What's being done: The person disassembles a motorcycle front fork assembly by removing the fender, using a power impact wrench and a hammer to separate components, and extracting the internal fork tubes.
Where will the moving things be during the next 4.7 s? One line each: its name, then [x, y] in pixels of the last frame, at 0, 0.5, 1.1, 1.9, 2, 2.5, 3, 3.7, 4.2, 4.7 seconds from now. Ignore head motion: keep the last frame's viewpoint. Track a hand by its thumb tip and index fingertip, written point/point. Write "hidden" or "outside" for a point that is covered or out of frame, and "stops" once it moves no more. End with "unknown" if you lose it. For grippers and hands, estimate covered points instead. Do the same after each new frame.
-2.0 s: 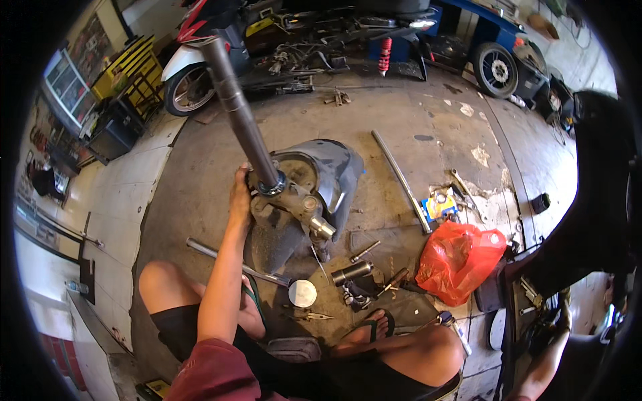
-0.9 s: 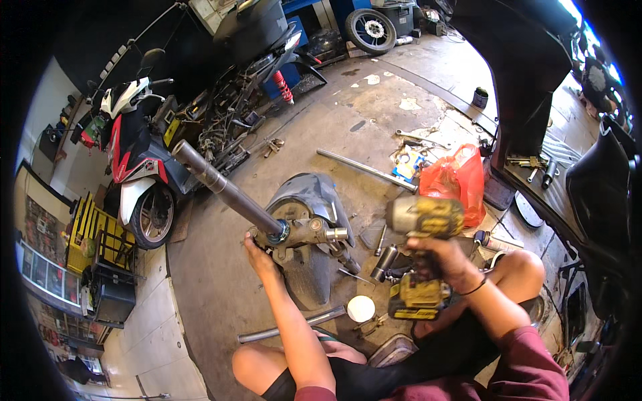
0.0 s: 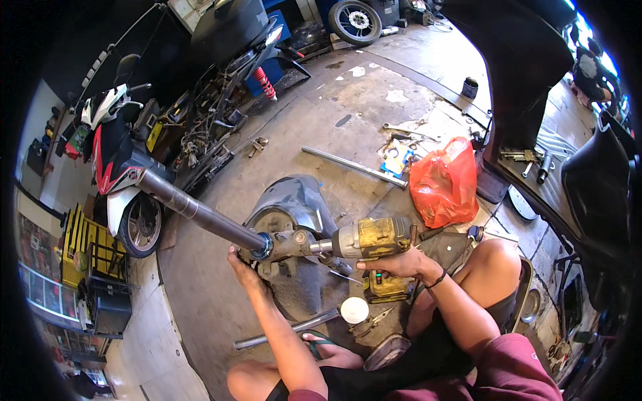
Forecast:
left hand: [227, 250]/[242, 235] [232, 250]/[244, 241] [235, 246]/[245, 240] [232, 247]/[243, 239] [233, 246]/[244, 239] [235, 247]/[246, 239] [240, 242]/[243, 247] [236, 238]/[246, 239] [238, 241]/[248, 243] [239, 245]/[240, 249]
right hand: [359, 269]/[360, 256] [362, 263]/[366, 257] [371, 263]/[370, 254] [370, 276]/[371, 265] [365, 274]/[367, 263] [370, 270]/[368, 259] [375, 265]/[374, 260] [373, 259]/[373, 248] [367, 264]/[375, 264] [369, 265]/[375, 266]

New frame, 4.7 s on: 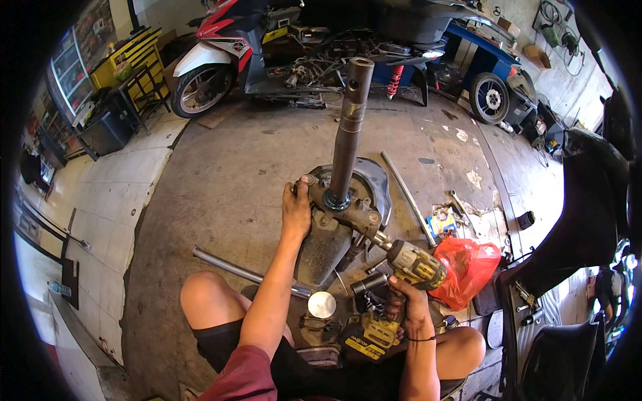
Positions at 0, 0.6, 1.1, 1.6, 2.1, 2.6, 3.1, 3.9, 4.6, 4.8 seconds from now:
front fork assembly with steering stem and fender: [339, 205] [340, 202] [329, 203] [337, 205] [336, 206] [342, 202] [343, 204] [333, 204] [339, 233] [329, 244]
yellow cordless impact wrench: [403, 286] [404, 286] [399, 284] [426, 300] [422, 312] [401, 314] stops
steel clamp bolt: hidden hidden hidden [376, 232] [380, 234] [388, 233] [417, 242] [402, 242] stops
left hand: [304, 179]/[289, 182] [306, 175]/[300, 180] [292, 176]/[294, 178] [299, 176]/[296, 177] [299, 177]/[293, 180] [304, 176]/[301, 187] [305, 175]/[301, 182] [285, 173]/[268, 165] [371, 66]/[371, 88] [335, 92]/[331, 99]
right hand: [393, 280]/[394, 284] [397, 283]/[400, 283] [401, 284]/[403, 280] [430, 287]/[426, 291] [433, 295]/[427, 297] [412, 274]/[405, 271] [426, 244]/[422, 241] [344, 250]/[385, 238] [351, 254]/[366, 220] [347, 244]/[355, 215]

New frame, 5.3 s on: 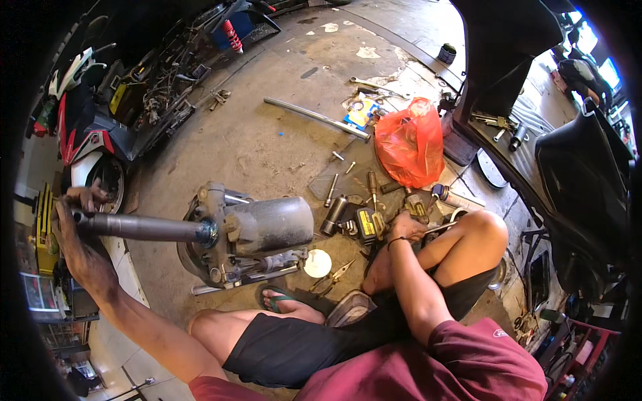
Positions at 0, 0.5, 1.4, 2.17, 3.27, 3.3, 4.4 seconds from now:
front fork assembly with steering stem and fender: [219, 235] [186, 255] [192, 228] [243, 221] [233, 265] [231, 266] [227, 254]
yellow cordless impact wrench: [399, 215] [392, 213] [393, 226] [394, 238] [381, 270] [381, 270] [393, 272]
fork leg with chrome tube: [256, 273] [214, 289] [217, 280] hidden hidden hidden hidden
left hand: [61, 210]/[82, 197] [85, 183]/[69, 156] [105, 94]/[100, 118] [161, 64]/[125, 60] [138, 92]/[125, 92] [136, 94]/[123, 94] [127, 85]/[120, 88]
right hand: [409, 214]/[423, 227] [391, 227]/[391, 218] [367, 250]/[367, 236] [363, 258]/[364, 249] [342, 283]/[349, 290] [341, 282]/[348, 289] [365, 289]/[374, 262]

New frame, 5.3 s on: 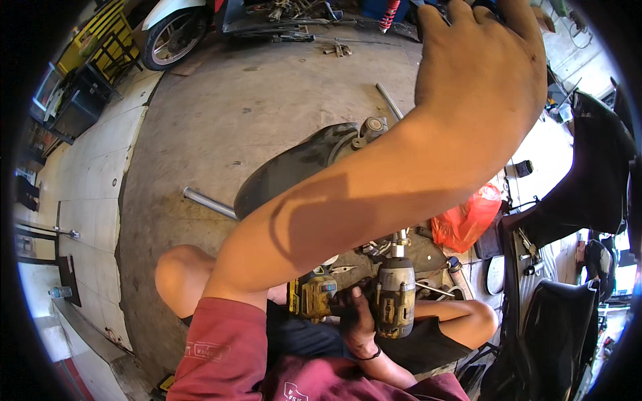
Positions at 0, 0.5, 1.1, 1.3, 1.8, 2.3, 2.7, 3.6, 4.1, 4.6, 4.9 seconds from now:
front fork assembly with steering stem and fender: [351, 140] [389, 216] [397, 192] [416, 192] [416, 204] [412, 198] [419, 191] [398, 200] [430, 189] [443, 199] [436, 191]
yellow cordless impact wrench: [369, 299] [360, 303] [366, 298] [365, 288] [379, 295] [383, 294] [372, 297] [383, 293] [385, 298] [439, 251] [436, 256]
left hand: [508, 52]/[492, 0] [512, 64]/outside [508, 38]/outside [524, 54]/[480, 8] [538, 9]/[499, 69] [544, 9]/[491, 53] unknown
right hand: [356, 289]/[351, 287] [364, 308]/[369, 290] [354, 300]/[361, 289] [347, 290]/[353, 281] [359, 291]/[367, 275] [361, 297]/[370, 284] [367, 294]/[372, 284] [360, 290]/[362, 288] [362, 300]/[385, 281] [426, 258]/[442, 241] [423, 260]/[437, 246]

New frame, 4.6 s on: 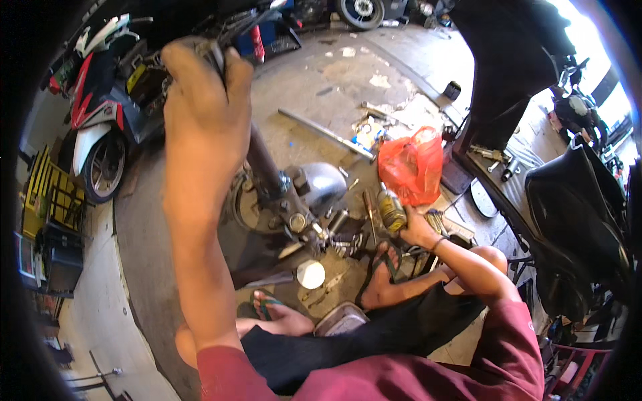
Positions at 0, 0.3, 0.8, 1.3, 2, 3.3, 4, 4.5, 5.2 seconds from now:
front fork assembly with steering stem and fender: [284, 200] [268, 200] [272, 197] [280, 193] [269, 180] [258, 166] [231, 155] [234, 187] [181, 249]
fork leg with chrome tube: [313, 236] [324, 235] [314, 238] [303, 241] [291, 237] [277, 227] [334, 240] [348, 241] [362, 242]
steel clamp bolt: hidden hidden [323, 229] [361, 217] [351, 191] stops
left hand: [238, 57]/[208, 65] [248, 63]/[214, 63] [247, 51]/[212, 57] [189, 83]/[165, 84] [188, 61]/[172, 60] [209, 35]/[187, 40] [176, 38]/[173, 51] [136, 112]/[130, 108] [87, 148]/[104, 192]
right hand: [399, 230]/[405, 207] [405, 231]/[410, 211] [318, 242]/[330, 227] [358, 217]/[370, 217] [344, 213]/[353, 208] [284, 237]/[291, 226] [333, 238]/[328, 234] [362, 221]/[355, 231] [356, 238]/[369, 246]

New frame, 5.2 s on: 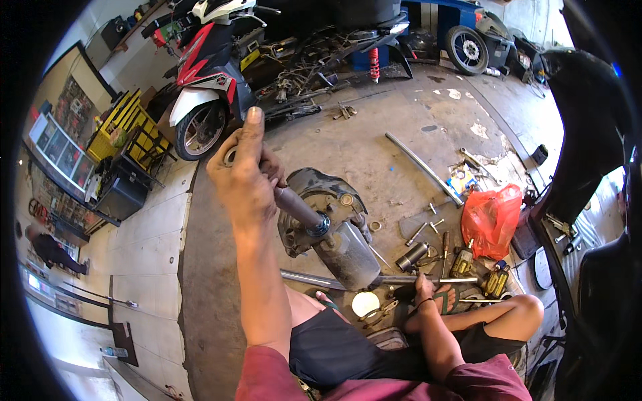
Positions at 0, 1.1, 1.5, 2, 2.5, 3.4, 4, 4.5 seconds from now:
front fork assembly with steering stem and fender: [321, 226] [285, 247] [279, 253] [282, 239] [283, 238] [255, 252] [235, 265] [231, 288]
fork leg with chrome tube: [421, 280] [399, 275] stops
claw hammer: hidden hidden [381, 301] [490, 359] [485, 327] [477, 295] [366, 211] [333, 232]
left hand: [253, 108]/[257, 153] [162, 222]/[162, 186] [147, 220]/[154, 189] [182, 160]/[173, 137] [171, 137]/[183, 123] [210, 151]/[219, 176] [212, 177]/[224, 213] [208, 180]/[223, 215]
right hand: [421, 273]/[429, 283] [377, 263]/[382, 245] [368, 302]/[379, 293] [483, 348]/[494, 347] [439, 316]/[453, 313] [481, 312]/[479, 309] [386, 253]/[387, 226] [348, 261]/[350, 233]

